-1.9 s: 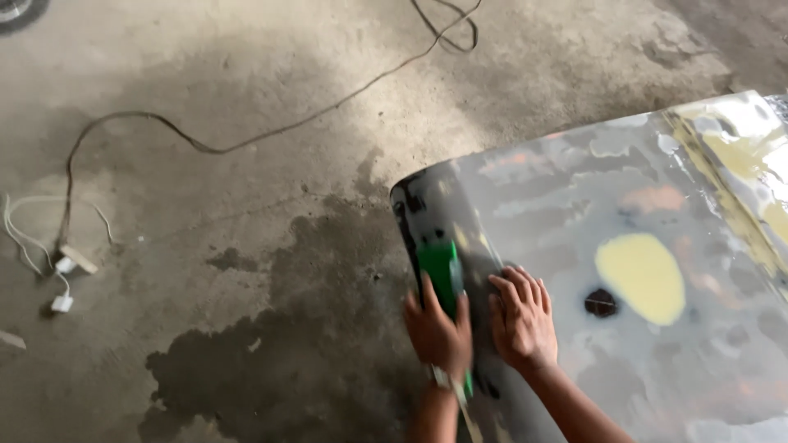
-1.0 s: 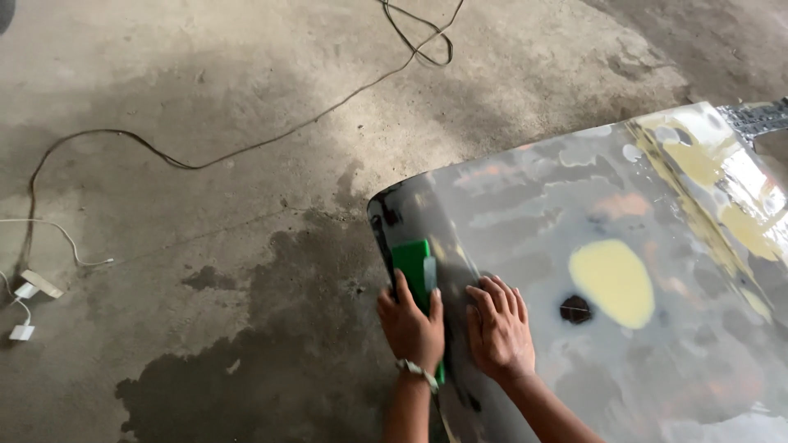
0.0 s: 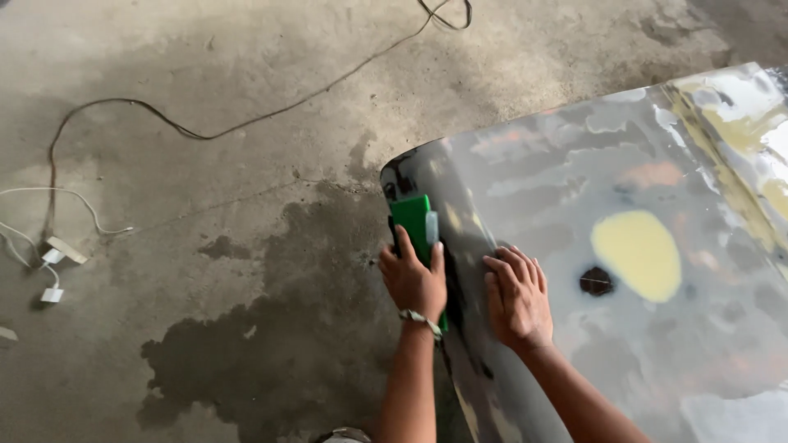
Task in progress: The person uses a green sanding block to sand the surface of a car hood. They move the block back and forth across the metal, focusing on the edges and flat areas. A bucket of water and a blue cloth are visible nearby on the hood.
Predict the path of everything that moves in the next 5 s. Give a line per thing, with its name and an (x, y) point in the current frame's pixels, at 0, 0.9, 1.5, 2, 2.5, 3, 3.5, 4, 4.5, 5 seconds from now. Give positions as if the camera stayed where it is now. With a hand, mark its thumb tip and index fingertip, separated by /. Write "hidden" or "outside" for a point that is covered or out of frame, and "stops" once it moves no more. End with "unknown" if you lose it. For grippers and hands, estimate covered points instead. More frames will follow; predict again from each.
green sanding block: (419, 261) (435, 271) (445, 284) (454, 307) (456, 318) (465, 344) (472, 335) (555, 374) (554, 373) (548, 369)
left hand: (438, 244)/(395, 226) (457, 253)/(406, 227) (466, 265)/(414, 240) (473, 286)/(419, 262) (475, 299)/(422, 272) (488, 326)/(431, 296) (491, 315)/(439, 293) (521, 353)/(496, 314) (488, 335)/(445, 301) (474, 328)/(446, 299)
right hand: (490, 278)/(490, 257) (493, 278)/(498, 258) (494, 278)/(497, 259) (495, 276)/(496, 258) (495, 275)/(498, 256) (496, 276)/(497, 256) (507, 270)/(507, 254) (533, 394)/(562, 338) (532, 391)/(560, 338) (528, 388)/(554, 333)

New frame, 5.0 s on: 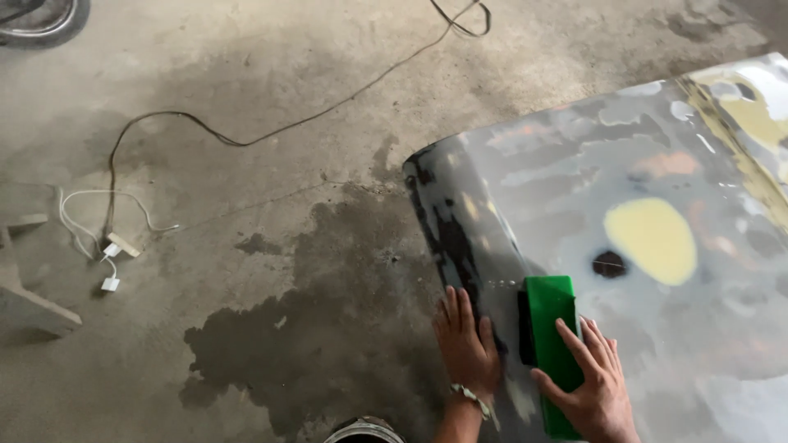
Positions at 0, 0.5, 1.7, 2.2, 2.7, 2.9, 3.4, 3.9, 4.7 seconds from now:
green sanding block: (557, 354) (525, 331) (471, 261) (469, 266) (470, 286) (457, 244) (472, 287) (470, 265) (485, 303)
left hand: (485, 316)/(459, 290) (483, 323)/(470, 297) (461, 316)/(457, 293) (461, 317)/(451, 294) (465, 314)/(452, 290) (462, 315)/(451, 291) (468, 311)/(455, 286) stops
right hand: (537, 372)/(562, 319) (517, 356)/(517, 299) (447, 273)/(444, 235) (448, 275)/(442, 239) (450, 295)/(444, 260) (435, 254)/(431, 224) (451, 297)/(447, 265) (450, 277)/(446, 246) (465, 313)/(456, 275)

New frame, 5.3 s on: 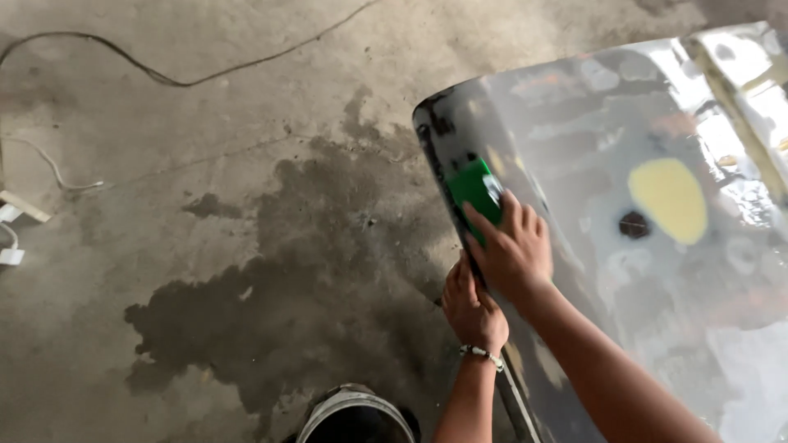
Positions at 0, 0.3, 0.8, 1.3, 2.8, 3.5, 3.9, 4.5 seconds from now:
green sanding block: (492, 224) (491, 224) (490, 220) (573, 413) (608, 425) (509, 220) (514, 231) (517, 181)
left hand: (477, 280)/(463, 252) (481, 281)/(468, 255) (481, 274)/(464, 247) (488, 301)/(478, 273) (537, 294)/(507, 254) (513, 324)/(506, 291) (515, 326)/(498, 291) (514, 322)/(495, 286)
right hand: (468, 242)/(464, 206) (471, 241)/(470, 207) (466, 230)/(466, 194) (543, 424)/(550, 387) (574, 439)/(592, 405) (483, 228)/(479, 194) (495, 236)/(492, 200) (491, 187)/(493, 153)

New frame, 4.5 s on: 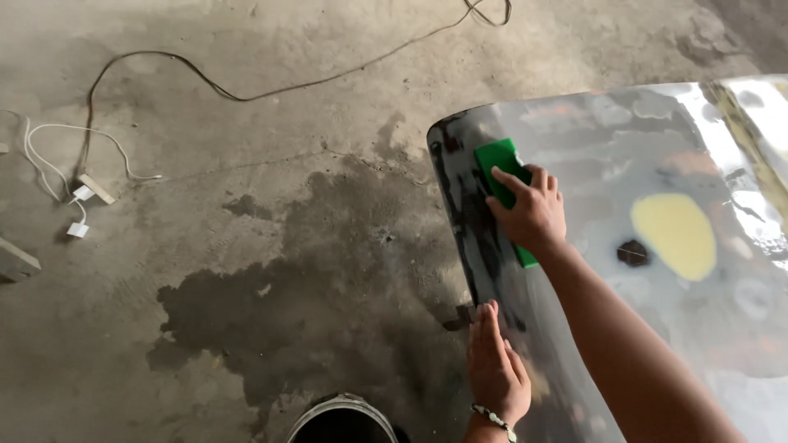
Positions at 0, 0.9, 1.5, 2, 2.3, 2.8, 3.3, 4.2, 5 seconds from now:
green sanding block: (515, 202) (514, 286) (559, 359) outside (573, 410) outside outside outside outside
left hand: (506, 342)/(488, 303) (511, 352)/(490, 313) (516, 350)/(491, 314) outside outside outside outside outside outside
right hand: (489, 206)/(492, 173) (494, 296)/(488, 258) (530, 369)/(534, 326) outside (538, 407)/(545, 371) outside outside outside outside

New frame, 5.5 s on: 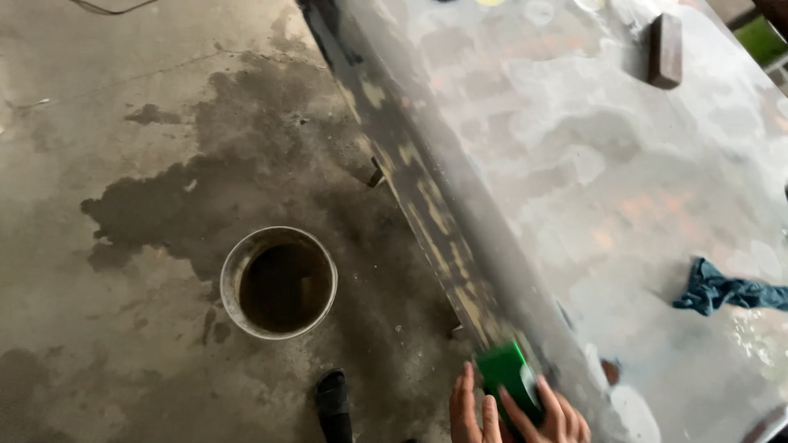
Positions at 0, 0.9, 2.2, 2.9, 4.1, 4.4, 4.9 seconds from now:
green sanding block: (523, 404) hidden (553, 395) (552, 394) (513, 359) (528, 385) (504, 385)
right hand: (509, 407)/(507, 387) (591, 351)/(604, 313) (590, 339)/(607, 303) stops

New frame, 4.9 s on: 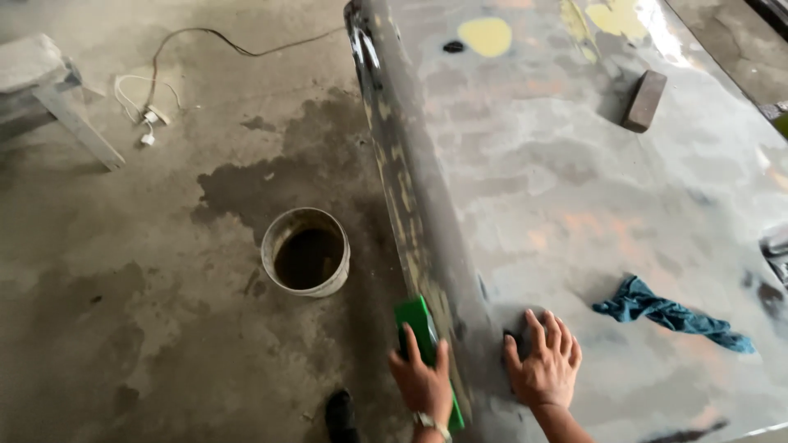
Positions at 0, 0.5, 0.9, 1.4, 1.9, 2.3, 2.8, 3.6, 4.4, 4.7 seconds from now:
green sanding block: (427, 362) (435, 383) (446, 402) (452, 421) (468, 427) (466, 442) (474, 430) (491, 441) outside (463, 418)
left hand: (441, 333)/(402, 316) (447, 352)/(407, 333) (465, 380)/(423, 355) (470, 395)/(427, 373) (483, 395)/(441, 374) (481, 414)/(440, 392) (493, 408)/(451, 385) (515, 430)/(470, 397) (499, 426)/(457, 399) (479, 397)/(439, 379)
right hand: (509, 338)/(531, 310) (508, 339)/(530, 312) (507, 341)/(530, 313) (510, 331)/(534, 304) (515, 362)/(521, 329) stops

